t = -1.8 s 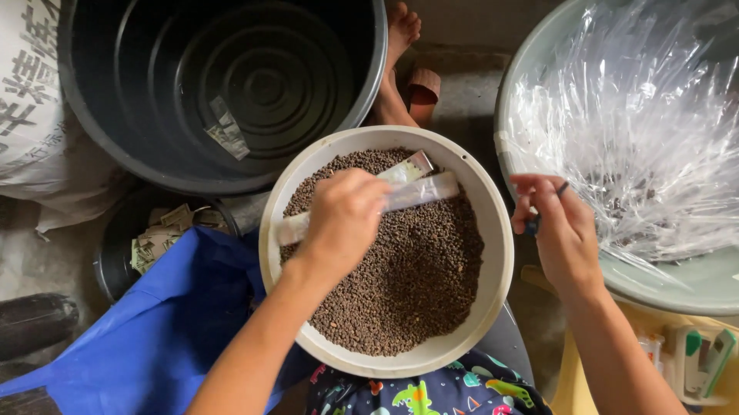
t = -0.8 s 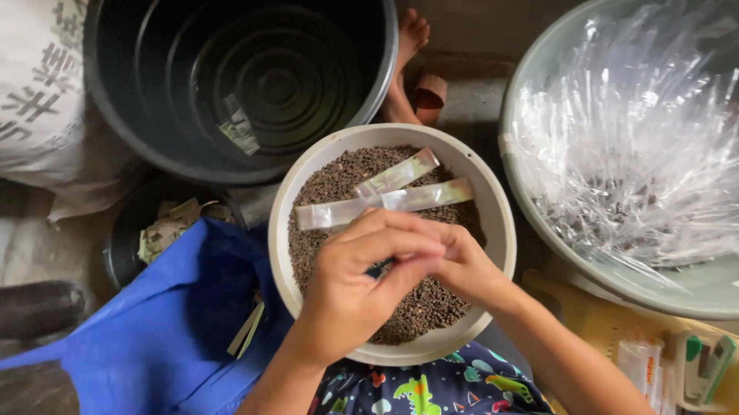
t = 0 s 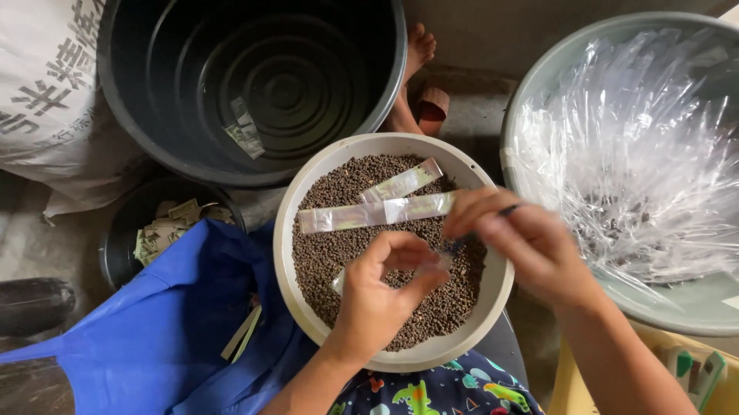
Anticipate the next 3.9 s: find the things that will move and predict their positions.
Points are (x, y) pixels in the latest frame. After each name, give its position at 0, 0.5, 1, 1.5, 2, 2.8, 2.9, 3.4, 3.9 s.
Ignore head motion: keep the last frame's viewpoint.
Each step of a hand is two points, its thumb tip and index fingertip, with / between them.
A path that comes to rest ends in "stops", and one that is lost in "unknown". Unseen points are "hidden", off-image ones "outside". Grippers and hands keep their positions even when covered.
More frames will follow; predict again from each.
small blue measuring scoop: (473, 233) (497, 252) (563, 194) (505, 221) (460, 242) (472, 277) (514, 244) (564, 222) (402, 247)
clear plastic sleeve: (398, 272) (465, 273) (485, 211) (452, 213) (430, 235) (419, 210) (466, 189) hidden hidden
clear plastic sleeve: hidden hidden hidden hidden hidden hidden hidden (420, 211) (383, 253)
left hand: (446, 282)/(430, 251) (503, 290)/(479, 218) (444, 249)/(450, 267) (452, 236)/(435, 213) (429, 236)/(433, 220) (378, 133)/(392, 148) (429, 128)/(438, 135) (470, 200)/(470, 197) (383, 286)/(343, 265)
right hand: (482, 223)/(461, 237) (457, 262)/(457, 250) (534, 190)/(528, 185) (481, 224)/(465, 228) (431, 252)/(431, 244) (454, 277)/(453, 286) (505, 245)/(502, 242) (582, 195)/(548, 204) (404, 251)/(403, 257)

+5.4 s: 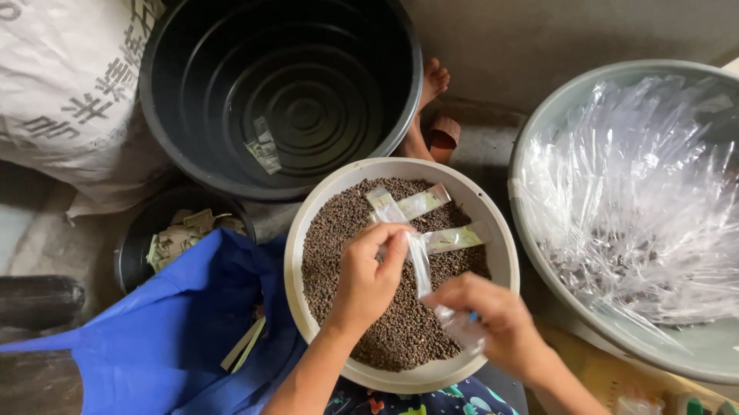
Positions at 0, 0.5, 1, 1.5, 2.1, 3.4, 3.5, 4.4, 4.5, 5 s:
small blue measuring scoop: (471, 317) (474, 258) (481, 266) (497, 318) (615, 243) (461, 265) (497, 245) (457, 334) (456, 334) (458, 277)
clear plastic sleeve: (421, 271) (437, 261) (434, 277) (432, 246) (593, 219) hidden hidden hidden hidden hidden
clear plastic sleeve: hidden hidden hidden hidden (423, 241) (428, 315) (429, 306) (415, 287) (410, 268) (425, 271)
left hand: (409, 239)/(419, 237) (431, 257)/(436, 254) (432, 287)/(434, 270) (399, 198)/(402, 199) (468, 237)/(476, 234) (451, 307)/(433, 271) (451, 293)/(435, 261) (402, 243)/(412, 236) (417, 264)/(422, 245) (429, 270)/(427, 257)
right hand: (445, 324)/(430, 303) (453, 255)/(453, 249) (456, 266)/(448, 269) (470, 310)/(464, 307) (589, 243)/(616, 227) (460, 256)/(455, 267) (510, 236)/(489, 242) (473, 343)/(420, 324) (425, 342)/(423, 337) (429, 289)/(429, 284)

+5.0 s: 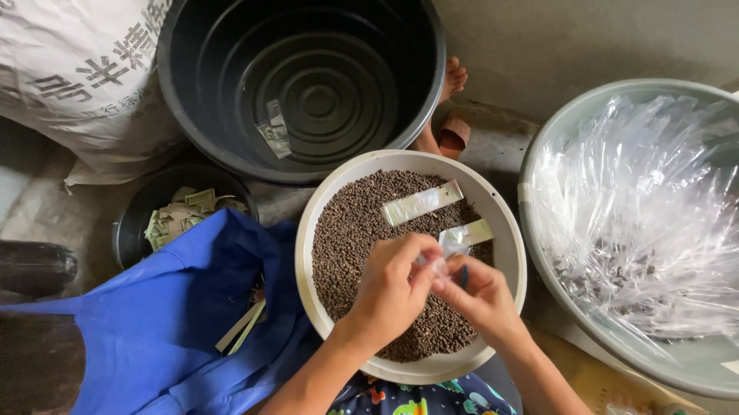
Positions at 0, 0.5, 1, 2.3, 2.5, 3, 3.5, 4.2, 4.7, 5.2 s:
small blue measuring scoop: (464, 276) (485, 277) (622, 257) (473, 241) (485, 263) (482, 271) (473, 331) (505, 294) (508, 307) (613, 271)
clear plastic sleeve: (433, 267) (451, 281) (550, 227) hidden hidden hidden hidden hidden hidden hidden
clear plastic sleeve: hidden hidden hidden (422, 318) (436, 313) (454, 264) (451, 300) (457, 311) (459, 226) (590, 238)
left hand: (439, 266)/(439, 253) (461, 261)/(463, 270) (505, 212)/(509, 208) (436, 314)/(426, 302) (460, 309)/(445, 276) (497, 291)/(492, 242) (462, 244)/(465, 229) (460, 284)/(466, 274) (439, 170)/(441, 170) (481, 233)/(490, 237)
right hand: (435, 286)/(434, 281) (463, 273)/(457, 267) (606, 251)/(610, 245) (479, 224)/(465, 240) (495, 252)/(474, 260) (451, 280)/(450, 253) (466, 330)/(453, 322) (483, 304)/(479, 321) (497, 314)/(491, 305) (596, 265)/(610, 254)

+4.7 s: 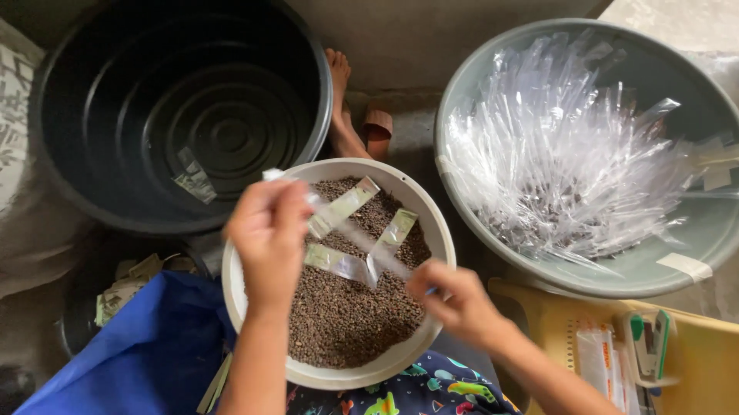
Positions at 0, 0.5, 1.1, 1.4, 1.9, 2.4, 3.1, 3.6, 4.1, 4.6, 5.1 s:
small blue measuring scoop: (432, 290) (533, 219) (415, 253) (348, 273) hidden hidden (407, 292) (409, 289) (331, 291) (340, 278) (350, 262)
clear plastic sleeve: (352, 233) (506, 194) hidden hidden hidden hidden hidden hidden hidden hidden hidden
clear plastic sleeve: hidden hidden (310, 265) (174, 346) (165, 352) (197, 319) (366, 278) (308, 267) (299, 296) (185, 334) (328, 293)
left hand: (301, 191)/(305, 189) (398, 225)/(408, 225) (312, 272)/(309, 266) (185, 326)/(166, 327) (191, 364)/(162, 360) (227, 314)/(205, 307) (335, 296)/(357, 278) (208, 265)/(206, 254) (278, 284)/(275, 275) (228, 345)/(148, 338) (348, 309)/(320, 277)
right hand: (425, 300)/(415, 294) (518, 218)/(527, 204) (340, 270)/(334, 270) (348, 271)/(354, 278) (350, 278)/(341, 267) (340, 265)/(343, 275) (406, 274)/(401, 275) (407, 287)/(401, 281) (334, 275)/(321, 237) (320, 295)/(315, 282) (358, 259)/(343, 270)

